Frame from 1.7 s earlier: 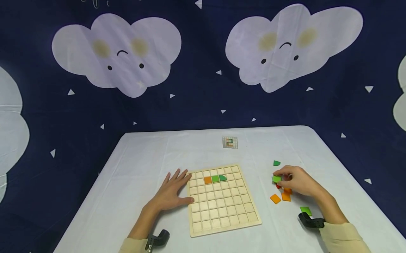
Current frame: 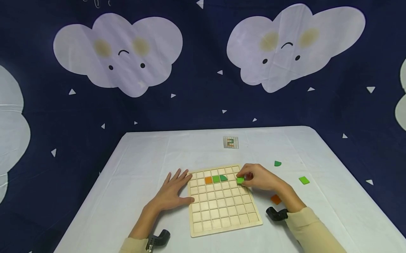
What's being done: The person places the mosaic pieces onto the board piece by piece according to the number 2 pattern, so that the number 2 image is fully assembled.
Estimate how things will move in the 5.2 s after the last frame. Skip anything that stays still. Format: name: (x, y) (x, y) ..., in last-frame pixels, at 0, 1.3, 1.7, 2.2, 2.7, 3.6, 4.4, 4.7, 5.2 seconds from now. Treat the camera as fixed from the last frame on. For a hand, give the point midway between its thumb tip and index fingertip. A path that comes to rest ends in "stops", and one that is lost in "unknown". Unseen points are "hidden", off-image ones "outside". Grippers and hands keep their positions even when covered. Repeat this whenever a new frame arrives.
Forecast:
light green square tile: (240, 181) (225, 185) stops
dark green quarter-circle tile: (278, 164) (278, 164) (278, 164) (278, 164) (278, 164) (278, 164) (277, 163) (277, 163) (270, 167)
right hand: (239, 181) (224, 186) (228, 182) (246, 171) (259, 166) (275, 161) (277, 164) (275, 164) (268, 167)

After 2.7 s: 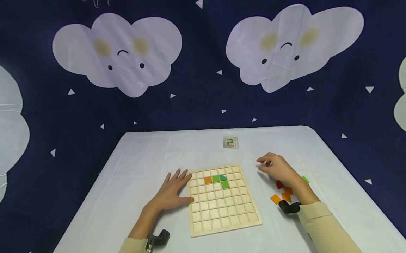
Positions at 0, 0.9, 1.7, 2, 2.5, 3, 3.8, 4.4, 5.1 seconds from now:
dark green quarter-circle tile: (277, 163) (277, 163) (277, 163) (276, 163) (269, 167) (262, 169) (251, 174) (239, 179) (230, 188)
right hand: (259, 165) (274, 160) (276, 164) (275, 164) (268, 167) (261, 170) (250, 176) (238, 181) (229, 191)

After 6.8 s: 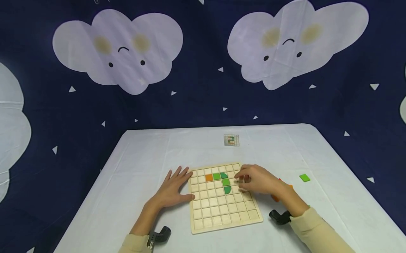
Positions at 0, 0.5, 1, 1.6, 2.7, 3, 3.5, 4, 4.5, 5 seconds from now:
light green square tile: (304, 178) (304, 178) (304, 178) (304, 178) (304, 178) (306, 179) (306, 178) (302, 179) (294, 178) (284, 178)
right hand: (237, 184) (251, 178) (264, 178) (279, 177) (306, 174) (310, 175) (306, 178) (302, 178) (295, 178) (284, 180)

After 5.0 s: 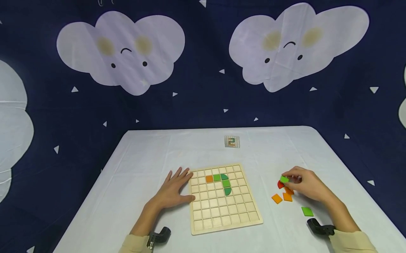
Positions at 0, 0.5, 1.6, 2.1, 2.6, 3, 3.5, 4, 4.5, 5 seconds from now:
light green square tile: (284, 180) (275, 182) (256, 183) (247, 182) (238, 184) (231, 186) (224, 188) (221, 192) stops
right hand: (285, 181) (275, 183) (256, 183) (248, 183) (238, 186) (231, 187) (224, 190) (220, 194) (220, 194) (226, 190)

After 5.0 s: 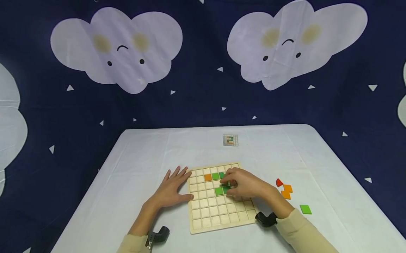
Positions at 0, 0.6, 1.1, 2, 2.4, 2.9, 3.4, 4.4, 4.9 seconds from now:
red quarter-circle tile: (279, 183) (279, 183) (279, 183) (279, 183) (278, 182) (277, 183) (270, 182) (247, 183) (241, 184)
right hand: (224, 189) (242, 186) (258, 184) (275, 183) (278, 183) (277, 184) (271, 183) (248, 184) (240, 186)

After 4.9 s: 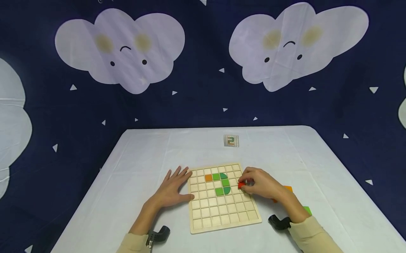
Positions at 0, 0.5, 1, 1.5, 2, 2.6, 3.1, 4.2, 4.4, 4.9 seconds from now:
red quarter-circle tile: (241, 185) (231, 186) (220, 188) (213, 191) stops
right hand: (241, 186) (231, 188) (220, 190) (212, 194) (211, 195) (211, 195) (218, 194) (244, 189) (248, 189) (260, 188)

